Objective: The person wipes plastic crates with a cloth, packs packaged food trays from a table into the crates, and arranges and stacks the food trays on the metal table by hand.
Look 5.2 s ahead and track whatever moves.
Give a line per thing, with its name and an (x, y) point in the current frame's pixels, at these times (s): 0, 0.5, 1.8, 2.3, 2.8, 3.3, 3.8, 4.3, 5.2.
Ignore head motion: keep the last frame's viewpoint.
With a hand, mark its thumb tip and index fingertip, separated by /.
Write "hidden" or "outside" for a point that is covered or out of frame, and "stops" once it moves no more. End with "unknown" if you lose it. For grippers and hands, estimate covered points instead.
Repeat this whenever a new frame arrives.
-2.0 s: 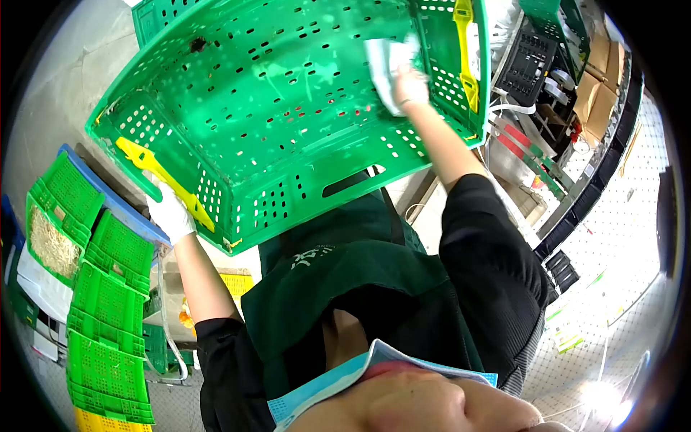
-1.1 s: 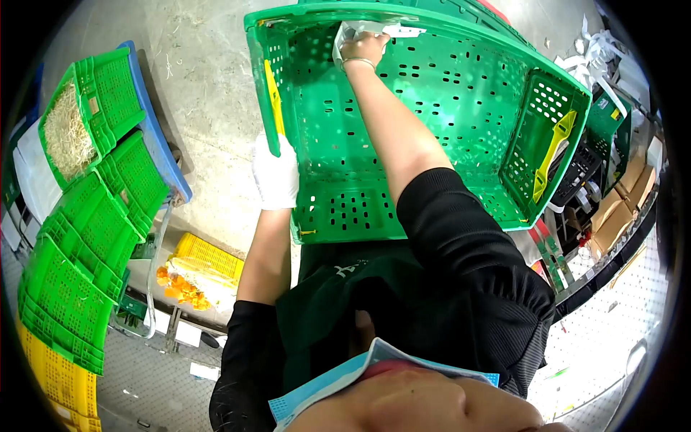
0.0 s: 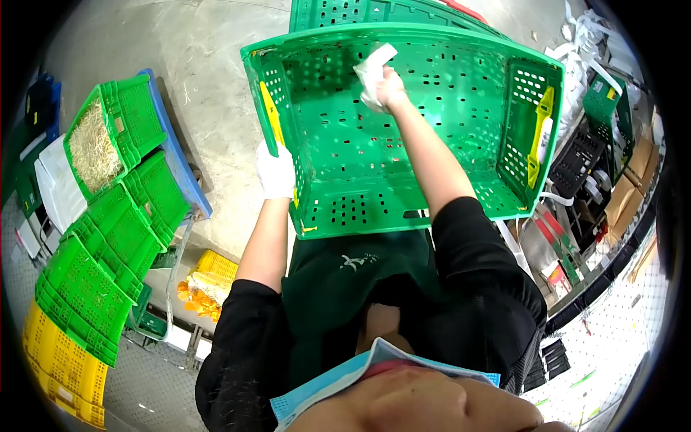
green plastic crate with yellow handles: (402, 130) (401, 126) (405, 123) (406, 125) (399, 131) (400, 131) (403, 122) (409, 105) (416, 103)
white wiping cloth: (374, 73) (320, 65) (319, 65) (361, 113) (503, 90) outside outside hidden hidden
left hand: (276, 143)/(277, 145) (277, 140)/(278, 141) (277, 144)/(275, 143) (279, 144)/(274, 138) (277, 144)/(277, 145) (275, 142)/(269, 145) (272, 144)/(265, 147) (279, 145)/(273, 145) (199, 176)/(203, 161)
right hand: (364, 79)/(370, 68) (314, 61)/(319, 59) (315, 69)/(313, 54) (359, 115)/(356, 105) (481, 67)/(482, 63) outside outside (526, 179)/(537, 183) (292, 188)/(321, 177)

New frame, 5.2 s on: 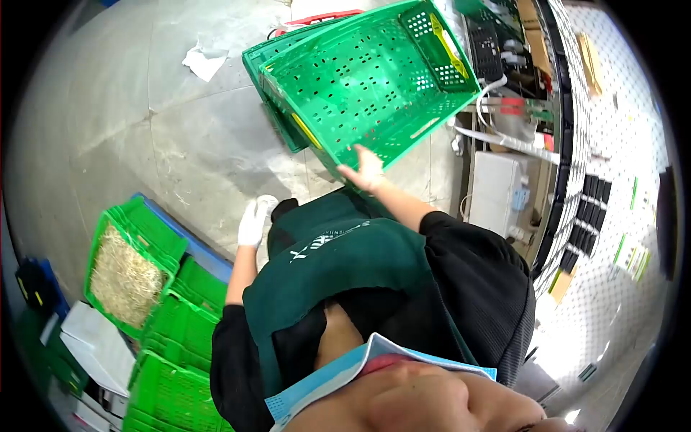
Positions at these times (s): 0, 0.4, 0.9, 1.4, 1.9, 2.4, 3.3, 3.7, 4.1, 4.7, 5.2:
green plastic crate with yellow handles: (367, 86) (369, 83) (375, 84) (370, 70) (370, 70) (370, 70) (370, 70) (362, 76) (361, 79) stops
large white wiping cloth: (204, 62) (204, 62) (204, 62) (204, 62) (204, 62) (184, 51) (323, 103) (364, 67) (356, 69) (352, 44) (356, 69)
left hand: (264, 206)/(256, 201) (219, 304)/(218, 305) (168, 211)/(168, 210) (168, 116)/(163, 108) (150, 116)/(146, 108) (165, 106)/(158, 104) (321, 109)/(332, 90) (301, 69)/(278, 59) (294, 71)/(281, 67) stops
right hand: (343, 167)/(356, 149) (331, 166)/(342, 164) (331, 165)/(340, 164) (289, 7)/(300, 12) (203, 58)/(204, 55) (199, 38)/(205, 35) (320, 95)/(346, 60) (372, 53)/(362, 36) (349, 72)/(353, 54) (329, 48)/(325, 40) (339, 81)/(331, 77)

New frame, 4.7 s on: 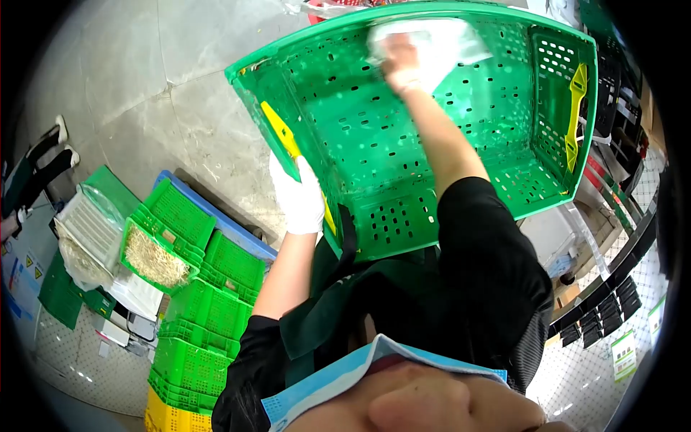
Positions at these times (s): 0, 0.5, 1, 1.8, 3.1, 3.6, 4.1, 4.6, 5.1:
large white wiping cloth: (426, 49) (426, 85) (338, 82) (388, 95) (513, 117) (512, 118) (499, 109) (492, 76) (463, 73)
right hand: (385, 58)/(381, 43) (393, 109)/(384, 98) (337, 132)/(318, 120) (371, 129)/(377, 88) (501, 131)/(514, 112) (503, 144)/(522, 118) (501, 111)/(504, 94) (503, 84)/(501, 69) (480, 74)/(483, 67)

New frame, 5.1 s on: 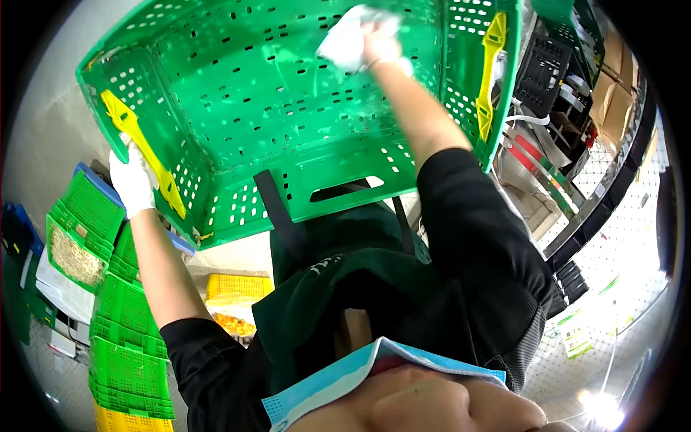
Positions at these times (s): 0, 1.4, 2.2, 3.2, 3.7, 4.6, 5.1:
green plastic crate with yellow handles: (297, 97) (293, 109) (300, 92) (299, 82) (300, 78) (285, 73) (289, 88)
large white wiping cloth: (354, 39) (411, 106) (232, 110) (180, 68) outside outside outside
right hand: (367, 34)/(374, 28) (401, 103)/(407, 91) (239, 96)/(243, 89) (185, 56)/(176, 40) outside outside unknown

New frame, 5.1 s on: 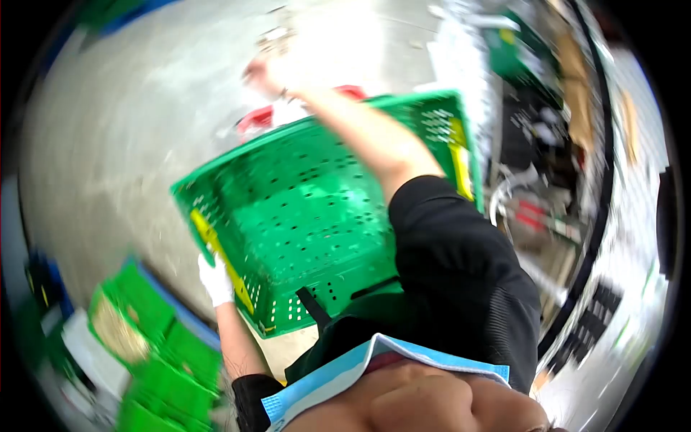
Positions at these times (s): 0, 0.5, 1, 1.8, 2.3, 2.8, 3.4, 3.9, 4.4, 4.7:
green plastic crate with yellow handles: (324, 216) (347, 208) stops
wrapped black food tray: hidden hidden (538, 385) (515, 394) (535, 406) (379, 379) (264, 203) (252, 188) stops
wrapped black food tray: hidden hidden (526, 384) (492, 393) (509, 410) (406, 386) (294, 246) (274, 232) stops
wrapped black food tray: hidden hidden (518, 406) (500, 403) (511, 395) (534, 377) (347, 164) (324, 153) stops
wrapped black food tray: hidden hidden (502, 412) (480, 408) (499, 408) (510, 388) (369, 209) (344, 206) stops
left hand: (215, 253)/(209, 247) (226, 258)/(193, 257) (516, 369)/(516, 362) (515, 395)/(522, 387) (527, 413)/(525, 410) (381, 411)/(378, 407) (253, 248)/(225, 249) (307, 256)/(304, 249) (351, 362)/(350, 356) (374, 369)/(371, 369)
right hand: (254, 77)/(250, 72) (493, 349)/(492, 345) (505, 397)/(503, 396) (492, 412)/(488, 412) (498, 421)/(495, 422) (540, 383)/(536, 383) (382, 166)/(392, 163) (378, 207)/(384, 187) (478, 349)/(477, 348) (497, 346)/(498, 350)

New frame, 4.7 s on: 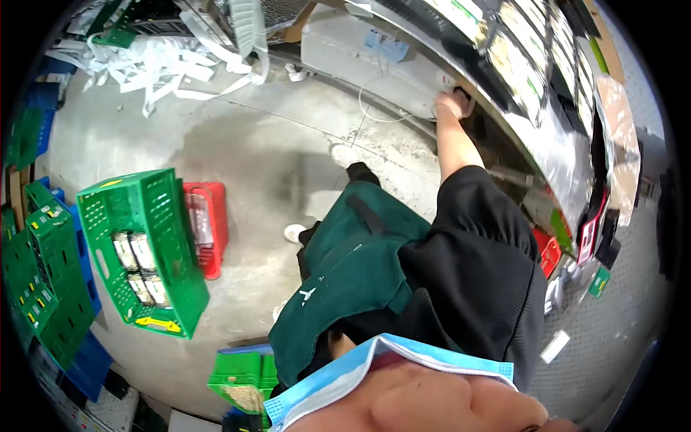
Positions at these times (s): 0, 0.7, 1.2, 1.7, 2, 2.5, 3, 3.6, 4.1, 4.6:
wrapped black food tray: hidden hidden hidden hidden (555, 96) (563, 136) (568, 154) (580, 102) (138, 229) (109, 252)
wrapped black food tray: hidden hidden hidden hidden (575, 76) (587, 114) (589, 136) (628, 89) (99, 238) (92, 252)
wrapped black food tray: (578, 79) (578, 79) (578, 79) (578, 79) (578, 79) (571, 100) (569, 119) (389, 291) (210, 336) (161, 293)
wrapped black food tray: (517, 4) (517, 4) (517, 4) (517, 4) (517, 4) (528, 38) (543, 50) (224, 132) (200, 332) (170, 277)
left hand: (296, 290)/(298, 291) (339, 272)/(341, 275) (341, 266)/(333, 263) (517, 133)/(516, 115) (571, 74)/(572, 53) (582, 78)/(576, 53) (572, 77)/(565, 73) (307, 342)/(313, 338) (199, 374)/(199, 372) (148, 316)/(152, 312)
right hand: (441, 89)/(458, 89) (447, 99)/(467, 93) (478, 213)/(477, 201) (597, 151)/(598, 149) (587, 100)/(585, 105) (593, 140)/(587, 139) (588, 161)/(586, 161) (641, 135)/(633, 132) (87, 222)/(95, 210) (139, 294)/(143, 275)

